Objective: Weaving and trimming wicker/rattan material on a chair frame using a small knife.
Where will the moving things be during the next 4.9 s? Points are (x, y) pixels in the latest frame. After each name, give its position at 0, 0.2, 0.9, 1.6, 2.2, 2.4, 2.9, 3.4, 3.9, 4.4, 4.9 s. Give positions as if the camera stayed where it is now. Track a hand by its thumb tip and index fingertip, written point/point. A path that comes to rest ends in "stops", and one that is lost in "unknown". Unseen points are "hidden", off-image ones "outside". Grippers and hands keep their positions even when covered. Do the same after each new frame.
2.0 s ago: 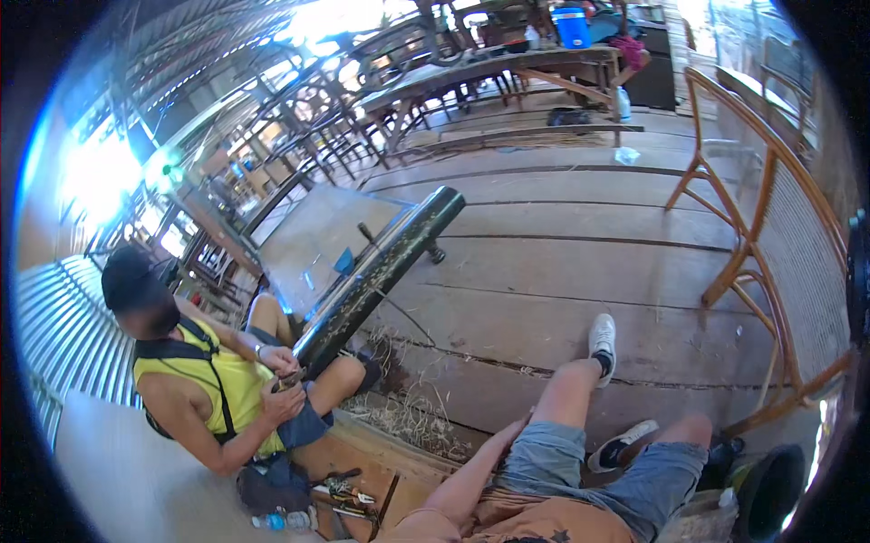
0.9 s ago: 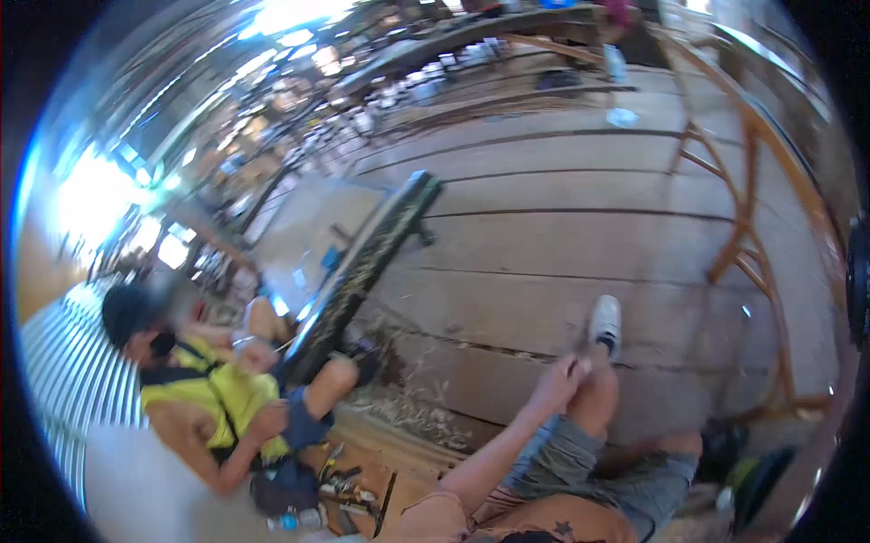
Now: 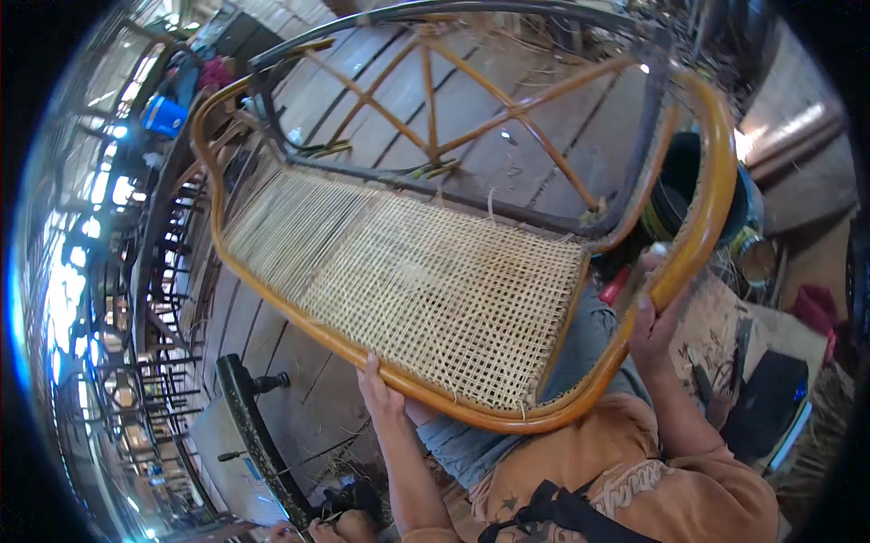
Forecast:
rattan chair frame with woven cane panel: (401, 265) (411, 271) (434, 274) (408, 276) stops
small dark-handled knife: (701, 379) (701, 379) (701, 379) (435, 337) (525, 280) (481, 290) (485, 265) (497, 282) (478, 269) (473, 272) (460, 284)
thin rattan strand: hidden hidden hidden (516, 269) (469, 208) (508, 246) (506, 257) (529, 257) (548, 258) (549, 245) (539, 253)
left hand: (375, 356)/(366, 344) (384, 377)/(380, 367) (409, 376)/(398, 395) (446, 331)/(445, 331) (520, 238)/(530, 241) (501, 251)/(504, 263) (499, 266)/(498, 273) (502, 284)/(495, 289) (516, 269)/(515, 267) (515, 275)/(511, 271) (505, 282)/(504, 280)
right hand: (645, 295)/(667, 259) (644, 302)/(656, 268) (694, 377)/(698, 366) (513, 256)/(520, 256) (486, 205)/(477, 196) (515, 239)/(523, 239) (518, 253)/(516, 252) (535, 249)/(541, 245) (556, 248)/(558, 248) (559, 234)/(559, 231) (549, 236)/(548, 236)

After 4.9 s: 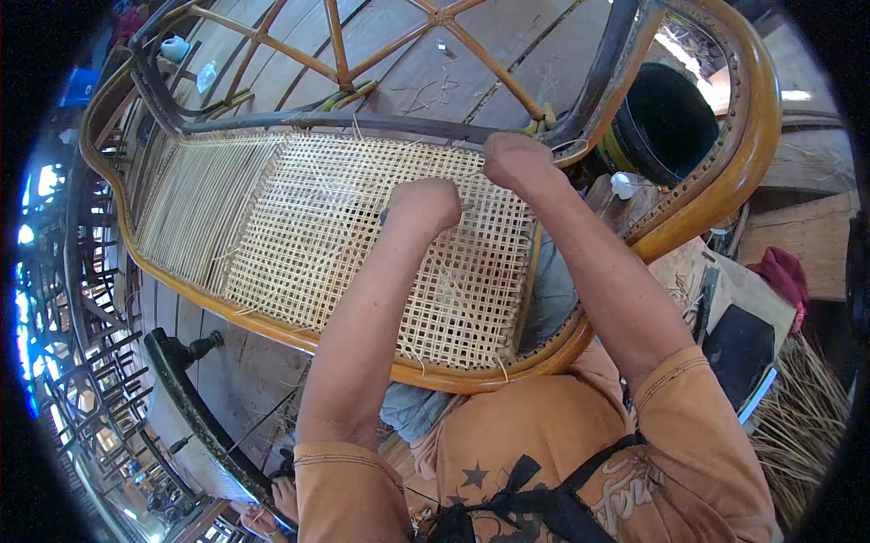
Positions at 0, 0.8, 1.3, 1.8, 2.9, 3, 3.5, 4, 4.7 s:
small dark-handled knife: (386, 216) (399, 209) (412, 189) (326, 217) (352, 214) (351, 218) (376, 211) (388, 218) (331, 237)
thin rattan strand: (484, 176) (488, 194) (499, 205) (434, 203) (479, 203) (479, 204) (480, 211) (477, 219) (473, 214)
left hand: (441, 211)/(441, 208) (454, 210)/(448, 203) (460, 209)/(459, 200) (419, 211)/(395, 210) (427, 210)/(413, 208) (422, 215)/(405, 214) (440, 206)/(429, 207) (453, 221)/(444, 216) (411, 220)/(392, 224)
right hand: (497, 157)/(495, 155) (500, 177)/(499, 174) (508, 197)/(511, 196) (443, 203)/(454, 200) (497, 203)/(494, 195) (489, 202)/(486, 193) (479, 204)/(490, 203) (491, 214)/(497, 210) (486, 205)/(488, 203)

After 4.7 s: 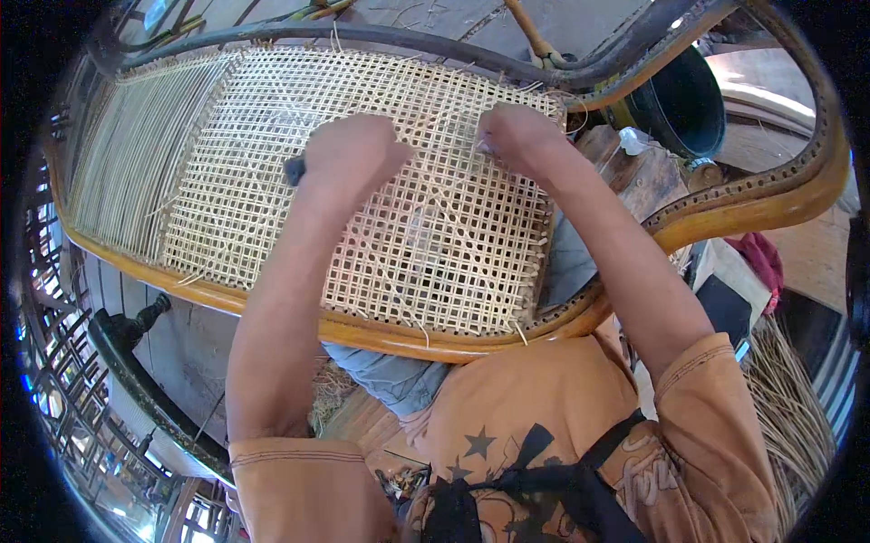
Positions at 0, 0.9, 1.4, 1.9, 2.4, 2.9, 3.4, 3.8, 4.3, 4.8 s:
small dark-handled knife: (298, 170) (306, 161) (365, 127) (360, 135) (269, 224) (443, 143) (448, 159) (352, 213) (236, 301) (204, 328)
thin rattan strand: (476, 147) (446, 140) (484, 149) (474, 149) (495, 103) (491, 122) (497, 127) (449, 159) (388, 199) (369, 216)
left hand: (406, 148)/(378, 153) (408, 147)/(388, 147) (433, 146)/(430, 142) (438, 145)/(428, 139) (358, 148)/(338, 162) (447, 150)/(437, 151) (445, 172)/(416, 171) (382, 198)/(358, 205) (260, 306)/(259, 310) (237, 334)/(232, 346)
right hand: (494, 138)/(494, 136) (464, 144)/(464, 137) (487, 156)/(497, 158) (482, 150)/(495, 148) (497, 115)/(509, 105) (515, 111)/(526, 107) (520, 78)/(535, 83) (533, 118)/(548, 111) (526, 137)/(521, 129) (456, 131)/(452, 125)

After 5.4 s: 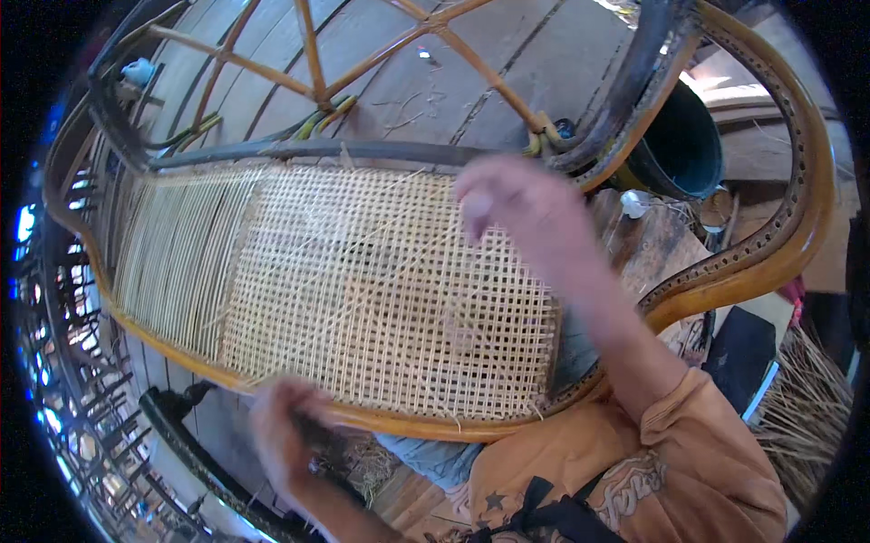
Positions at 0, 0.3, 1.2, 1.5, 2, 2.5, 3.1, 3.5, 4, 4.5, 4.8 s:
small dark-handled knife: (310, 432) (449, 319) (380, 274) (363, 282) (294, 311) (371, 276) (400, 238) (340, 291) (328, 316) (359, 304) (353, 307)
thin rattan strand: (394, 305) (419, 272) (492, 264) (484, 266) (423, 278) (469, 277) (475, 246) (461, 248) (442, 263) (455, 275) (455, 267)
left hand: (276, 379)/(299, 383) (475, 249)/(472, 263) (435, 268)/(433, 267) (450, 278)/(428, 273) (407, 288)/(375, 294) (432, 280)/(427, 278) (442, 255)/(439, 243) (392, 287)/(378, 279) (382, 295)/(378, 286) (419, 296)/(412, 290) (415, 298)/(408, 292)
right hand: (469, 212)/(455, 207) (440, 243)/(442, 240) (501, 269)/(509, 268) (500, 268)/(508, 265) (433, 278)/(438, 274) (473, 281)/(483, 277) (473, 250)/(471, 239) (468, 238)/(470, 238) (449, 266)/(457, 263) (465, 275)/(480, 272) (453, 252)/(462, 265)

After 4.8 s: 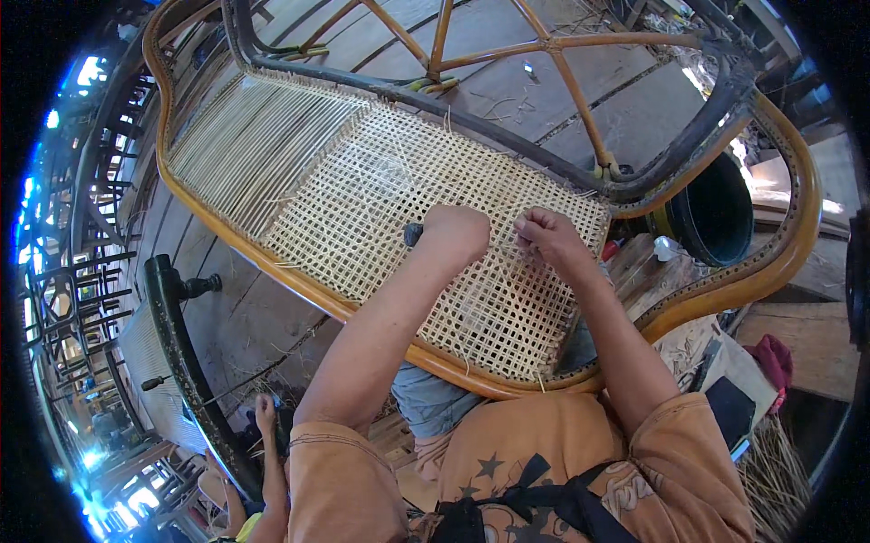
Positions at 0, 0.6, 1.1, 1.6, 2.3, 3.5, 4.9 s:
small dark-handled knife: (415, 235) (427, 228) (416, 232) (375, 227) (426, 230) (486, 219) (359, 294)
thin rattan strand: (514, 233) (503, 248) (503, 245) (475, 238) (501, 253) (533, 234) (450, 246)
left hand: (472, 246)/(466, 241) (473, 241)/(470, 240) (475, 245)/(468, 241) (457, 237)/(437, 229) (470, 245)/(471, 244) (479, 238)/(472, 234) (374, 275)/(368, 288)
right hand: (517, 220)/(519, 234) (508, 256)/(514, 255) (511, 254)/(514, 253) (482, 245)/(490, 246) (506, 257)/(515, 260) (546, 229)/(561, 229) (542, 234)/(543, 231)

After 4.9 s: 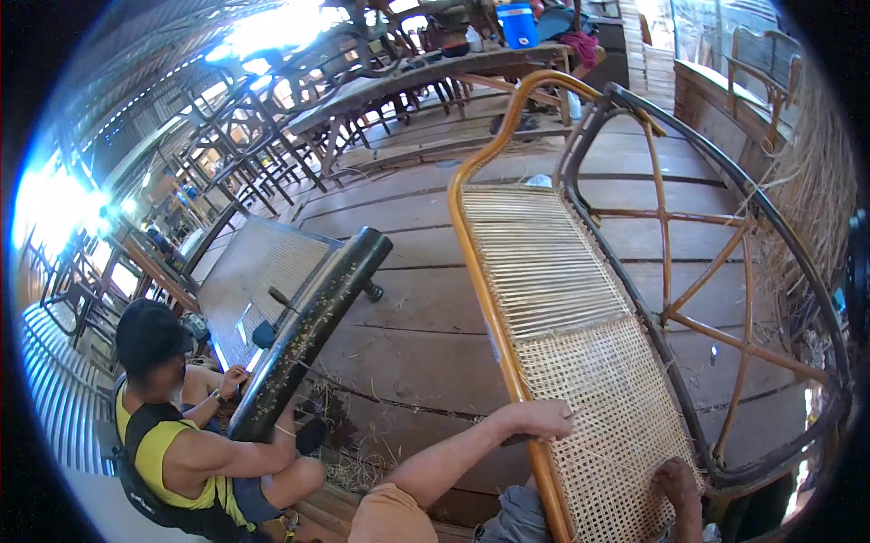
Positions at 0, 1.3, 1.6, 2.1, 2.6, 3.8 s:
small dark-handled knife: (544, 434) (543, 474) (598, 462) (618, 478) (614, 465) (593, 444)
thin rattan strand: (612, 448) (605, 451) (613, 457) (628, 466) (642, 475) (630, 481)
left hand: (566, 431)/(554, 435) (593, 440)/(584, 453) (640, 437)/(630, 444) (641, 464)/(640, 467) (612, 464)/(600, 462) (627, 474)/(616, 467)
right hand: (657, 477)/(659, 475) (618, 453)/(619, 463) (723, 437)/(713, 440) (670, 452)/(673, 444) (652, 478)/(650, 485) (636, 486)/(636, 491)

